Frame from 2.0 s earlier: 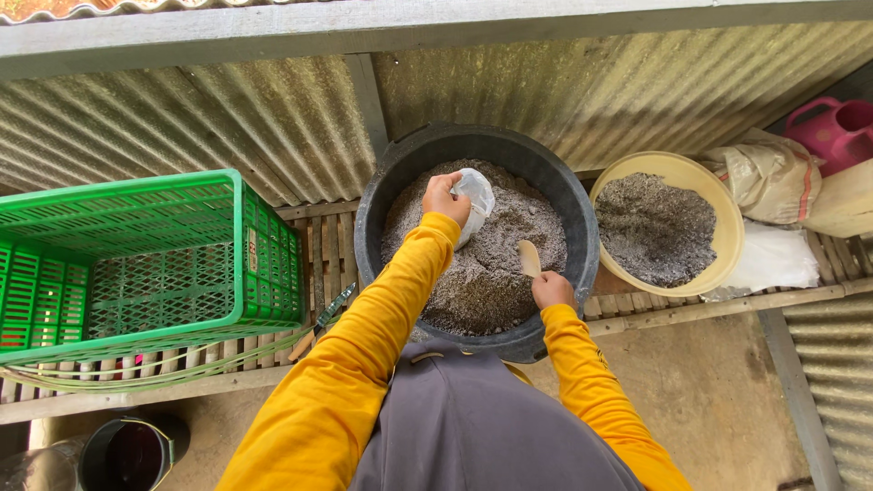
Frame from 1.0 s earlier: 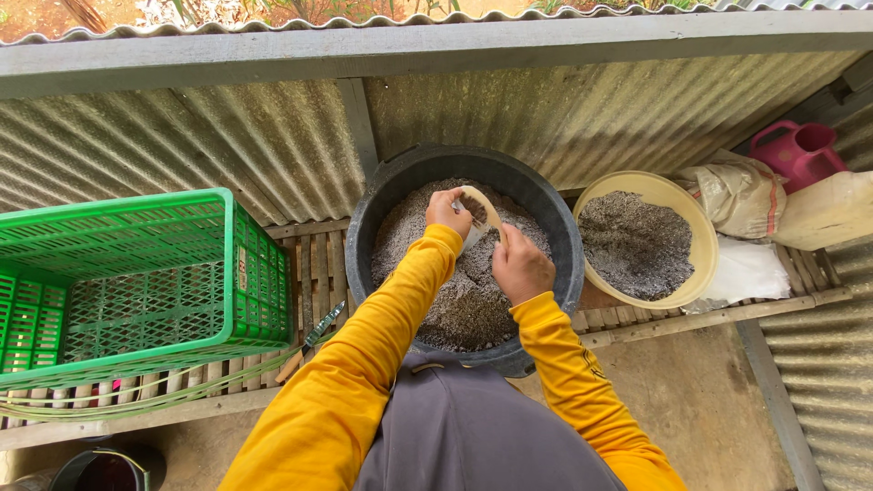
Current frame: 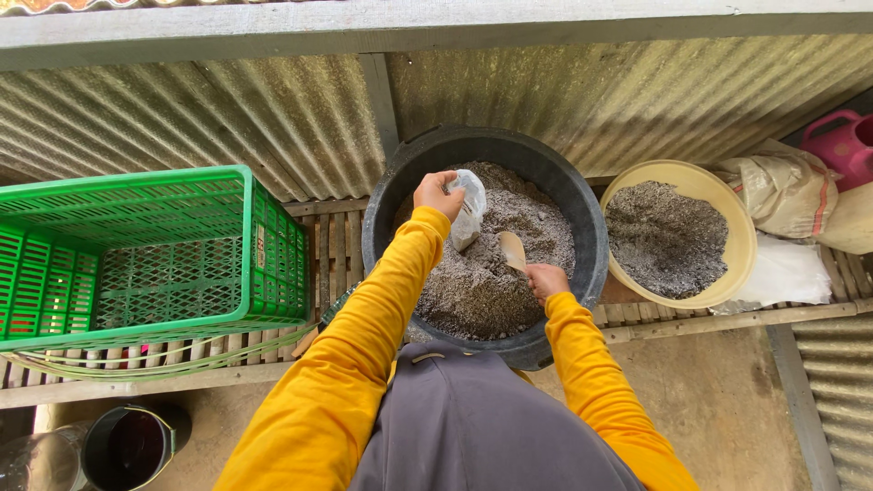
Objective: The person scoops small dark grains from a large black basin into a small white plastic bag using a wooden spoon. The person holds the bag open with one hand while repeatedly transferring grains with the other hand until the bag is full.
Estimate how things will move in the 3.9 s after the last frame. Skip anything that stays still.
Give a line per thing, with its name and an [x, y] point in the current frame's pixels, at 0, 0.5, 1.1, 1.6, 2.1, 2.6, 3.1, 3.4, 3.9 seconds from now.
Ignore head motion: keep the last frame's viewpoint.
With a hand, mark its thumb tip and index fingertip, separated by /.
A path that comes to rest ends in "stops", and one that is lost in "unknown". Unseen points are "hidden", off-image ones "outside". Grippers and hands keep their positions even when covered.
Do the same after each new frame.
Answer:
small white plastic bag: [468, 207] [483, 206] [486, 209] [485, 205] [487, 207] [484, 207] [482, 203] [482, 203] [485, 216]
wooden spoon: [514, 254] [530, 191] [527, 184] [526, 259] [541, 205] [522, 182] [513, 225] [531, 216] [506, 191]
left hand: [460, 190]/[453, 175] [471, 194]/[473, 176] [471, 197]/[473, 180] [472, 196]/[474, 178] [474, 200]/[476, 179] [471, 193]/[473, 172] [467, 192]/[470, 171] [466, 191]/[470, 171] [475, 188]/[477, 168]
right hand: [524, 265]/[520, 264] [552, 222]/[544, 212] [541, 233]/[547, 213] [535, 273]/[533, 272] [562, 237]/[555, 226] [540, 226]/[546, 205] [523, 242]/[523, 240] [545, 239]/[539, 234] [521, 222]/[528, 203]

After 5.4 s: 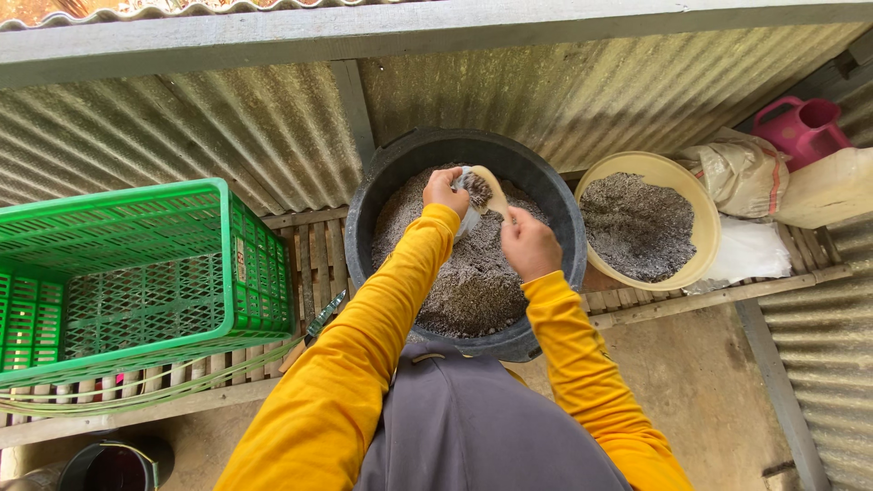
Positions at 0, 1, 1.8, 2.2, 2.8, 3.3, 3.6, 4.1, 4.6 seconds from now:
small white plastic bag: [468, 214] [452, 206] [462, 219] [461, 213] [457, 205] [466, 204] [466, 216] [462, 205] [461, 206]
wooden spoon: [491, 191] [498, 240] [482, 194] [475, 194] [490, 252] [520, 209] [485, 193] [504, 208] [486, 250]
left hand: [461, 191]/[461, 171] [439, 195]/[440, 174] [455, 192]/[454, 172] [453, 193]/[451, 172] [445, 197]/[443, 174] [452, 193]/[453, 173] [458, 192]/[457, 172] [448, 194]/[445, 174] [447, 195]/[446, 174]
right hand: [508, 222]/[512, 206] [509, 254]/[507, 251] [499, 228]/[503, 208] [498, 225]/[501, 205] [505, 268]/[505, 264] [545, 234]/[536, 228] [502, 221]/[505, 204] [522, 225]/[522, 219] [502, 261]/[498, 260]

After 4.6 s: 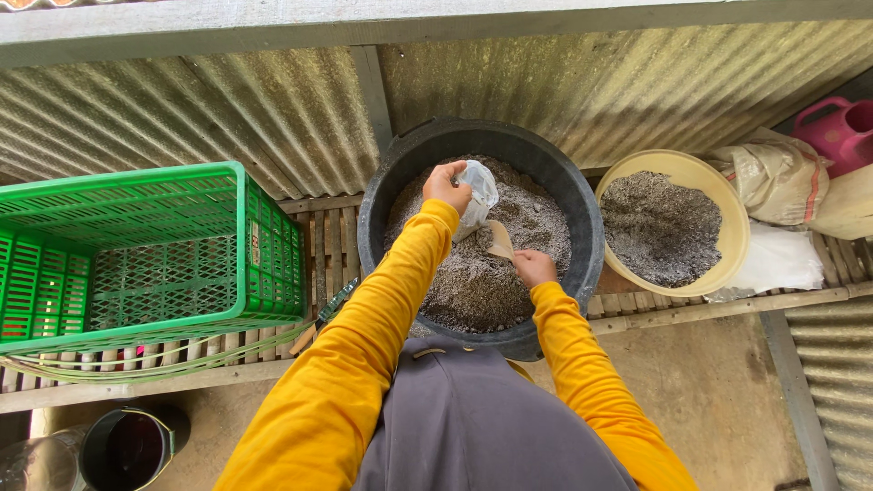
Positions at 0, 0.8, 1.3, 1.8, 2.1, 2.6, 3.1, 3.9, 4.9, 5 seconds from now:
wooden spoon: [501, 243] [504, 178] [516, 265] [547, 216] [512, 184] [494, 156] [517, 165] [514, 254] [534, 181] [550, 236]
right hand: [516, 255]/[512, 253] [525, 218]/[529, 196] [533, 276]/[533, 272] [576, 239]/[568, 233] [531, 210]/[533, 194] [494, 185]/[500, 191] [526, 191]/[527, 201] [528, 266]/[527, 266] [550, 223]/[553, 206] [565, 253]/[566, 252]

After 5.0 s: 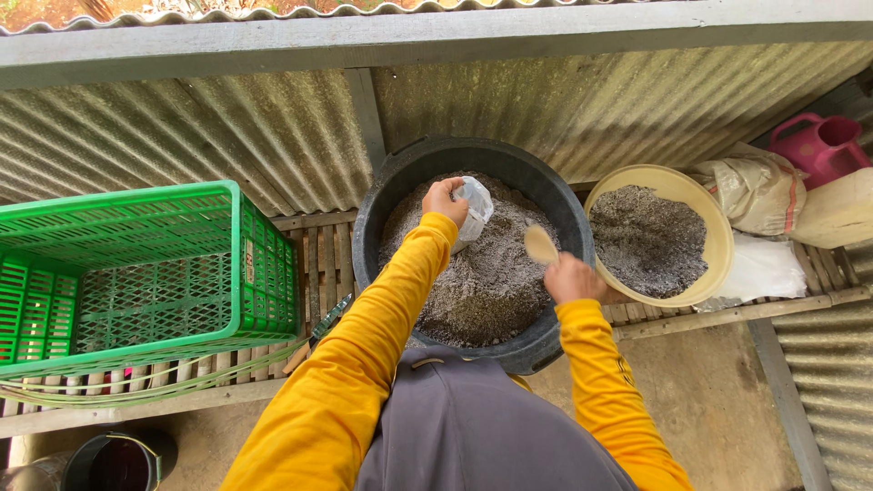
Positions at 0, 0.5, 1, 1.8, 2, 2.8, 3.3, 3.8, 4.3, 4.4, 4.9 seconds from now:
wooden spoon: [542, 247] [519, 278] [526, 204] [518, 257] [509, 264] [498, 194] [495, 238] [475, 287] [505, 239] [504, 251] [515, 248]
left hand: [460, 199]/[461, 181] [464, 198]/[467, 181] [469, 197]/[472, 178] [455, 198]/[454, 179] [456, 197]/[456, 178] [473, 195]/[471, 176] [445, 191]/[444, 172] [447, 193]/[447, 173] [452, 196]/[453, 176] stops
right hand: [557, 263]/[558, 262] [536, 287]/[536, 287] [551, 228]/[549, 219] [530, 273]/[532, 269] [522, 276]/[522, 275] [513, 230]/[518, 209] [517, 256]/[516, 245] [500, 297]/[493, 287] [526, 260]/[526, 247] [521, 265]/[519, 253] [522, 262]/[521, 258]

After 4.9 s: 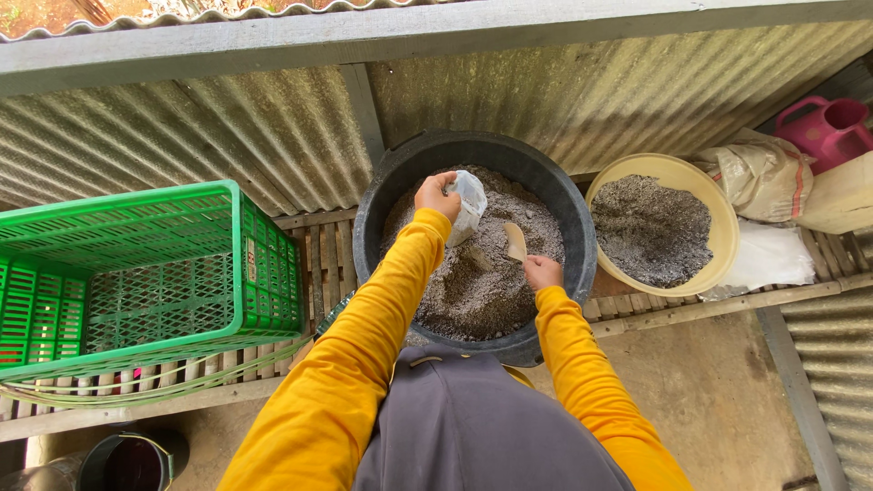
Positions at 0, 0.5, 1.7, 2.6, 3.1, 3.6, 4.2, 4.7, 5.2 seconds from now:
wooden spoon: [516, 243] [522, 188] [519, 205] [517, 230] [516, 253] [499, 197] [494, 244] [525, 212] [486, 199]
right hand: [523, 257]/[521, 252] [545, 219]/[539, 206] [540, 229]/[533, 222] [531, 239]/[536, 243] [534, 260]/[535, 260] [522, 218]/[522, 206] [510, 259]/[511, 255] [549, 233]/[546, 227] [502, 227]/[507, 210]

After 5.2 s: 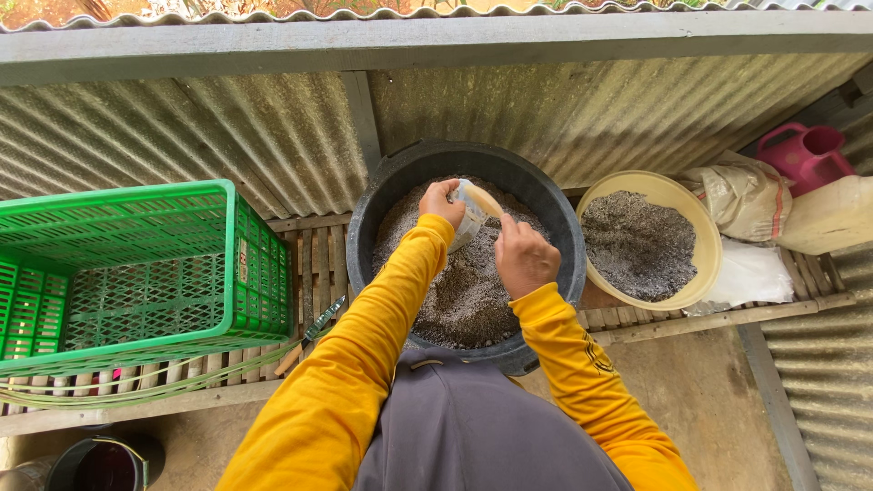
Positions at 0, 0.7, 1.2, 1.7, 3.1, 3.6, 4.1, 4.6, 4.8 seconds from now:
wooden spoon: [486, 202] [495, 252] [503, 195] [523, 270] [523, 207] [513, 254] [502, 194] [517, 214] [500, 226]
right hand: [500, 230]/[506, 214] [514, 262]/[513, 263] [527, 219]/[527, 206] [542, 271]/[547, 275] [541, 233]/[543, 217] [528, 267]/[526, 266] [525, 225]/[527, 207] [529, 229]/[532, 219] [513, 243]/[516, 236]

